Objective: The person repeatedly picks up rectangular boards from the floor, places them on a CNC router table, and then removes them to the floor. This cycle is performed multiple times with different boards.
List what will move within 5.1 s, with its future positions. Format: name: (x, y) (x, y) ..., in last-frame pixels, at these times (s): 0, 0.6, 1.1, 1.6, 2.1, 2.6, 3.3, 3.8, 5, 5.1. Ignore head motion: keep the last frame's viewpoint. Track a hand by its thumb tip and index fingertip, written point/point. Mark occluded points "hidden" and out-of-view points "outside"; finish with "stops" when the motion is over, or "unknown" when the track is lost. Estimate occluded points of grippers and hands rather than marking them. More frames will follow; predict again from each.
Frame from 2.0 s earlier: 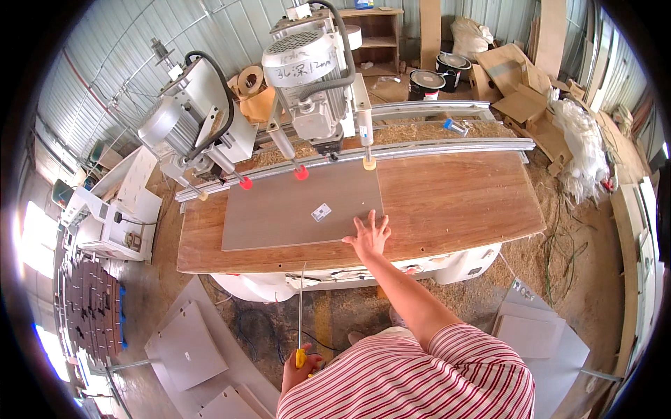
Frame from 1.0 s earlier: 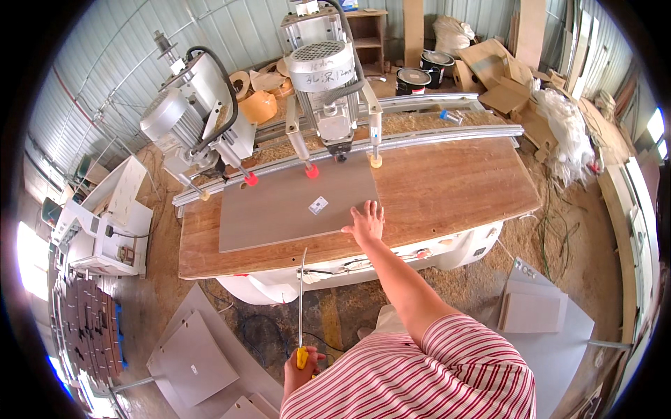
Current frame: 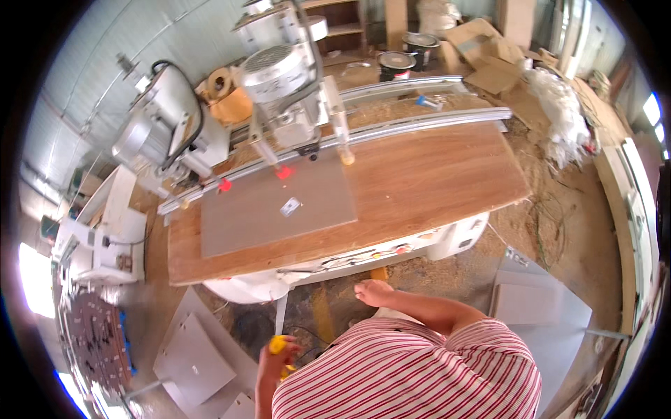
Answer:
yellow air blow gun with long nozzle: (277, 343) (251, 345) (298, 282) (292, 347) outside outside outside (275, 373) (401, 396) (407, 393)
large taupe board with label: (278, 205) (278, 205) (245, 242) (254, 287) (254, 394) outside outside stops
left hand: (290, 344)/(292, 340) (263, 335)/(263, 335) (302, 271)/(300, 274) (298, 335)/(298, 332) (305, 415)/(306, 411) outside outside (282, 375)/(279, 376) (401, 400)/(400, 395) (405, 399)/(404, 394)
right hand: (356, 296)/(360, 293) (366, 220)/(365, 212) (331, 269)/(332, 272) (327, 276)/(314, 262) (276, 362)/(274, 363) (250, 413)/(253, 413) (344, 324)/(344, 323) (415, 318)/(417, 318) (406, 411)/(403, 418) (408, 412)/outside

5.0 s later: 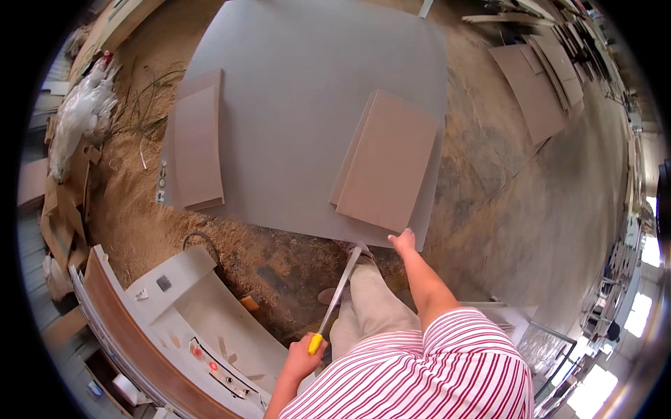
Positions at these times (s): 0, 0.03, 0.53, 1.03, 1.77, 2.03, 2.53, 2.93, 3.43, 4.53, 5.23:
yellow air blow gun with long nozzle: (316, 343) (310, 338) (298, 314) (244, 298) outside outside outside outside (264, 416) outside outside
taupe board with label: (387, 160) (388, 160) (397, 158) (303, 201) (191, 384) (197, 387) (188, 387) (230, 418) (208, 393) (175, 384) (175, 385)
left hand: (322, 343)/(316, 343) (319, 337)/(314, 338) (311, 313)/(309, 315) (250, 291)/(254, 291) outside outside outside outside (257, 413)/(257, 409) outside/(296, 412) outside
right hand: (388, 238)/(404, 232) (390, 234)/(406, 228) (400, 220)/(403, 216) (410, 232)/(395, 223) (213, 385)/(203, 377) (205, 386)/(197, 382) (156, 379)/(160, 376) (204, 406)/(212, 403) (175, 379)/(170, 373) (193, 375)/(182, 377) (196, 381)/(180, 378)

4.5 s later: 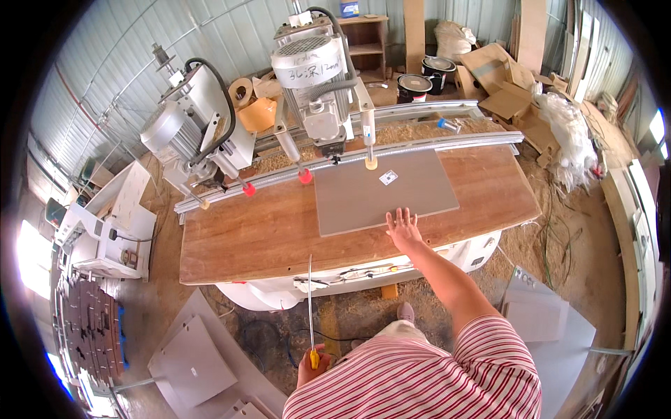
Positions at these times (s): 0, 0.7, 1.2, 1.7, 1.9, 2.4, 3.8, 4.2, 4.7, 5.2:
yellow air blow gun with long nozzle: (313, 357) (301, 354) (307, 348) (293, 347) (321, 349) (302, 343) (287, 360) (290, 358) (292, 352) (277, 340)
taupe board with label: (384, 192) (385, 193) (387, 192) (387, 192) (384, 192) (379, 192) (312, 207) stops
left hand: (320, 355)/(322, 348) (313, 353)/(310, 342) (318, 347)/(317, 338) (310, 347)/(310, 340) (328, 349)/(329, 339) (313, 339)/(312, 334) (300, 359)/(299, 351) (303, 356)/(303, 348) (307, 352)/(310, 347) (297, 339)/(298, 336)
right hand: (389, 232)/(390, 212) (384, 234)/(391, 210) (383, 238)/(390, 211) (430, 224)/(437, 203) (434, 223)/(443, 199) (421, 220)/(430, 197) (344, 230)/(348, 214) (341, 235)/(342, 219) (370, 323)/(366, 315) (377, 277)/(377, 275)

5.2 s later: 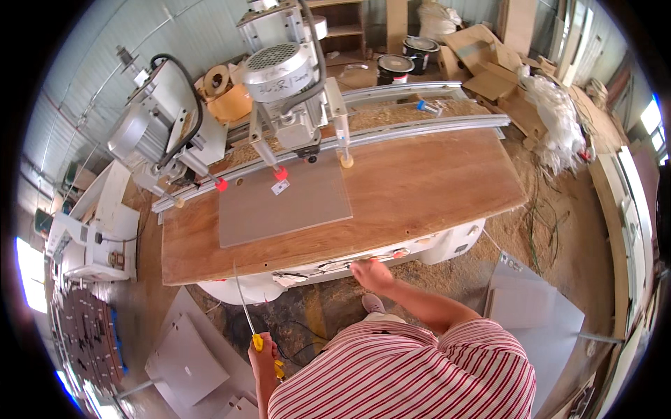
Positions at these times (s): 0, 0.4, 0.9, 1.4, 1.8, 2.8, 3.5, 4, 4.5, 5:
yellow air blow gun with long nozzle: (257, 341) (272, 344) (280, 396) outside outside outside (371, 365) (433, 343) (445, 329) (455, 325)
taupe board with label: (284, 200) (273, 207) (246, 233) (231, 265) (220, 375) outside stops
narrow taupe board: (519, 307) (519, 307) (519, 307) (519, 307) (519, 307) (519, 307) (519, 307) (519, 307) (526, 310) (506, 356)
left hand: (276, 340)/(277, 336) (285, 341)/(285, 337) (282, 389)/(285, 388) outside outside outside (382, 373)/(381, 367) (436, 353)/(435, 347) (447, 338)/(442, 334) (457, 335)/(453, 330)
right hand: (353, 270)/(353, 267) (342, 201)/(350, 203) (289, 257)/(292, 264) (275, 282)/(272, 274) (242, 368)/(240, 368) (289, 368)/(294, 367) (433, 330)/(430, 333) (454, 351)/(450, 354) (489, 312)/(484, 322) (459, 372)/(455, 375)

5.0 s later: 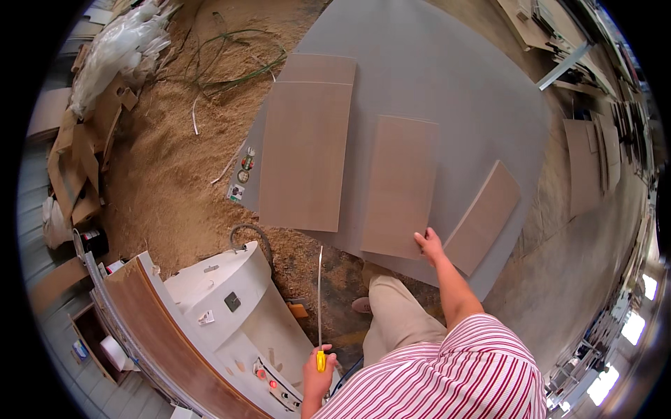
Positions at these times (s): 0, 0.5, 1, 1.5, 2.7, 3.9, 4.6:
yellow air blow gun with long nozzle: (320, 359) (321, 363) (312, 366) (244, 404) outside outside outside
narrow taupe board: (401, 186) (420, 181) (420, 181) (420, 181) hidden hidden hidden
taupe board with label: (305, 157) (308, 155) (311, 191) outside outside (219, 411) (221, 407)
left hand: (333, 355)/(329, 349) (334, 355)/(328, 344) (322, 359)/(321, 354) (239, 409)/(236, 386) outside outside outside
right hand: (414, 233)/(419, 232) (328, 196)/(344, 190) (380, 210)/(374, 203) (388, 411)/(370, 409) (248, 406)/(246, 412) (240, 401)/(226, 402) (254, 399)/(228, 396)

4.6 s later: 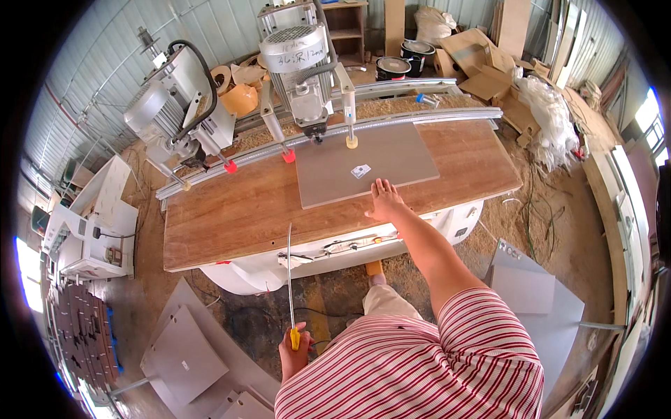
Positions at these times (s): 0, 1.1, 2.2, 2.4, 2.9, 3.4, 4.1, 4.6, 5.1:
yellow air blow gun with long nozzle: (295, 337) (273, 328) (306, 325) (302, 334) (293, 348) (290, 349) (289, 345) (284, 324) (273, 320)
taupe board with label: (364, 167) (367, 164) (309, 175) (301, 178) (294, 179) stops
left hand: (306, 333)/(305, 327) (285, 321)/(286, 318) (316, 318)/(318, 317) (311, 326)/(313, 325) (301, 342)/(304, 340) (299, 345)/(301, 340) (300, 339)/(300, 335) (300, 322)/(303, 326) (288, 315)/(293, 317)
right hand: (368, 212)/(375, 183) (406, 203)/(413, 178) (350, 198)/(354, 179) (340, 201)/(343, 182) (323, 211)/(325, 190) (310, 229)/(320, 196) (314, 267)/(310, 249) (357, 286)/(357, 279) (365, 241)/(362, 231)

